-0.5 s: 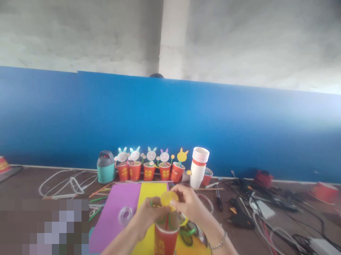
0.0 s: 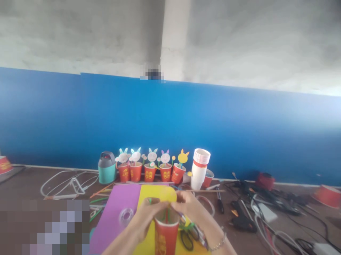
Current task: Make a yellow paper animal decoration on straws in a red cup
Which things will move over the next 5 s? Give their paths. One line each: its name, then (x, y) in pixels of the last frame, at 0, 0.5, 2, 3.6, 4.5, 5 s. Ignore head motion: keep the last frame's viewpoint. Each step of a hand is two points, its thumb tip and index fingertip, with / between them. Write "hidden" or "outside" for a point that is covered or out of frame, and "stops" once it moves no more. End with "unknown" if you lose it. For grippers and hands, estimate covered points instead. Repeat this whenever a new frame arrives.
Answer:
red paper cup with straws and yellow paper head: (166, 234) (168, 236) (171, 234) (162, 200) (157, 196) (152, 209)
right hand: (168, 205)/(167, 201) (170, 206)/(167, 205) (175, 206)/(165, 196) (182, 179)/(180, 179) (182, 184)/(177, 187) unknown

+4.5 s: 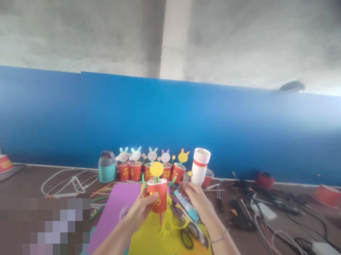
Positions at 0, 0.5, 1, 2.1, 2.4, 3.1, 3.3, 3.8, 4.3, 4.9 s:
red paper cup with straws and yellow paper head: (158, 195) (153, 208) (149, 217) (139, 206) stops
blue and white glue stick: (183, 200) (183, 200) (183, 200) (181, 198) (181, 193) (180, 187) (179, 187) stops
left hand: (159, 194)/(157, 178) (151, 185)/(156, 195) (152, 190)/(151, 193) (164, 187)/(164, 191) (165, 185)/(165, 190) (163, 183)/(162, 186) (165, 183)/(163, 188) (165, 183)/(163, 189) (167, 184)/(164, 191) (163, 184)/(162, 187)

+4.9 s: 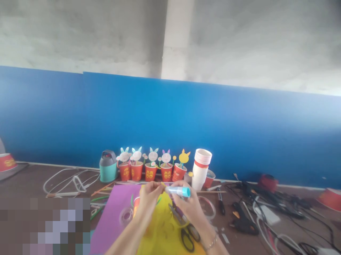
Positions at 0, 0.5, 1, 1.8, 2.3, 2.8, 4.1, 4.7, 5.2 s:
red paper cup with straws and yellow paper head: (137, 208) (137, 208) (137, 208) (137, 208) (137, 208) (137, 208) hidden (169, 234) (169, 234)
blue and white glue stick: (178, 191) (179, 189) (183, 188) (181, 189) (189, 183) (186, 193) (190, 210) stops
small yellow paper ear: (164, 186) (164, 186) (163, 184) (162, 183) (162, 183) (162, 183) (177, 189) (183, 182) (177, 186)
right hand: (171, 193)/(173, 191) (172, 191)/(174, 189) (176, 187)/(177, 187) (173, 190)/(175, 187) (190, 182)/(190, 178) (185, 194)/(188, 184) (176, 189)/(177, 191) (184, 181)/(184, 184) (178, 186)/(178, 189)

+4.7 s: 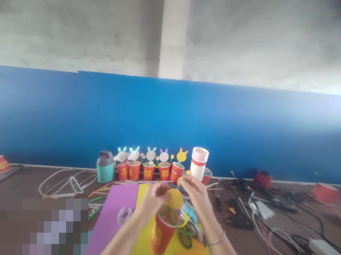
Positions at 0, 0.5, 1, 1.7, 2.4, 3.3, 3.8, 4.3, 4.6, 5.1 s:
red paper cup with straws and yellow paper head: (164, 231) (164, 231) (164, 231) (164, 232) (167, 226) (166, 225) (151, 220) (140, 219) (138, 218) (138, 222)
small yellow paper ear: (180, 181) (174, 184) (174, 184) (174, 185) (170, 181) (165, 181) (156, 173) (143, 185) (142, 185) (140, 186)
left hand: (170, 194)/(170, 190) (173, 192)/(173, 191) (173, 192)/(173, 195) (175, 192)/(172, 196) (173, 188)/(171, 192) (170, 185)/(166, 193) (155, 185)/(156, 179) (138, 193)/(142, 186) (141, 187)/(141, 181) (163, 187)/(163, 196)
right hand: (180, 179)/(181, 182) (175, 184)/(175, 187) (175, 185)/(174, 186) (172, 188)/(173, 185) (173, 187)/(173, 179) (171, 189)/(172, 182) (172, 188)/(170, 191) (164, 221)/(159, 221) (165, 216)/(161, 218) (167, 191)/(167, 195)

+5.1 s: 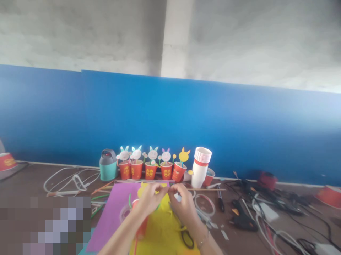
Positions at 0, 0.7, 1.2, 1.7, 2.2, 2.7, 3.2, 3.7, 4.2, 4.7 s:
blue and white glue stick: (178, 197) (180, 193) (178, 186) (185, 185) (179, 189) (176, 185) (176, 187) (179, 184) (175, 187) (176, 186)
small yellow paper ear: (166, 186) (160, 183) (161, 182) stops
left hand: (165, 187)/(165, 196) (159, 183)/(160, 188) (159, 181)/(160, 186) (156, 183)/(165, 181) (160, 179)/(162, 182) (161, 182)/(163, 185) (160, 182)/(162, 186) (160, 181)/(161, 184) stops
right hand: (169, 190)/(169, 195) (182, 196)/(181, 194) (184, 184)/(182, 183) (187, 187)/(180, 183) (179, 188)/(176, 190) (173, 186)/(173, 186) (172, 187)/(172, 186) (176, 185)/(177, 183) (173, 190)/(173, 187) (174, 189)/(175, 185)

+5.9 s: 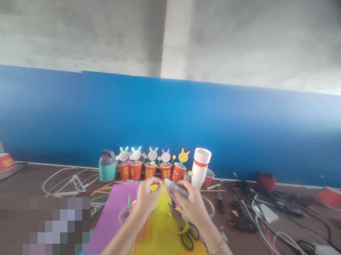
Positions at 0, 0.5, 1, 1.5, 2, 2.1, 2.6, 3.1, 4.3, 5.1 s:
blue and white glue stick: (176, 188) (186, 182) (185, 187) (184, 192) (185, 188) (184, 188) (174, 188) (172, 189) (177, 185) hidden
small yellow paper ear: (163, 182) (164, 182) (167, 183) (172, 190) (168, 186) (167, 186) (163, 182) (162, 181) (162, 179) (164, 183)
left hand: (160, 183)/(161, 186) (161, 183)/(162, 186) (164, 183)/(165, 186) (167, 191)/(172, 193) (166, 187)/(168, 186) (167, 185)/(168, 189) (159, 179)/(159, 185) (161, 179)/(161, 185) (159, 178)/(162, 183) (162, 181)/(164, 185)
right hand: (174, 189)/(172, 187) (184, 182)/(182, 183) unknown

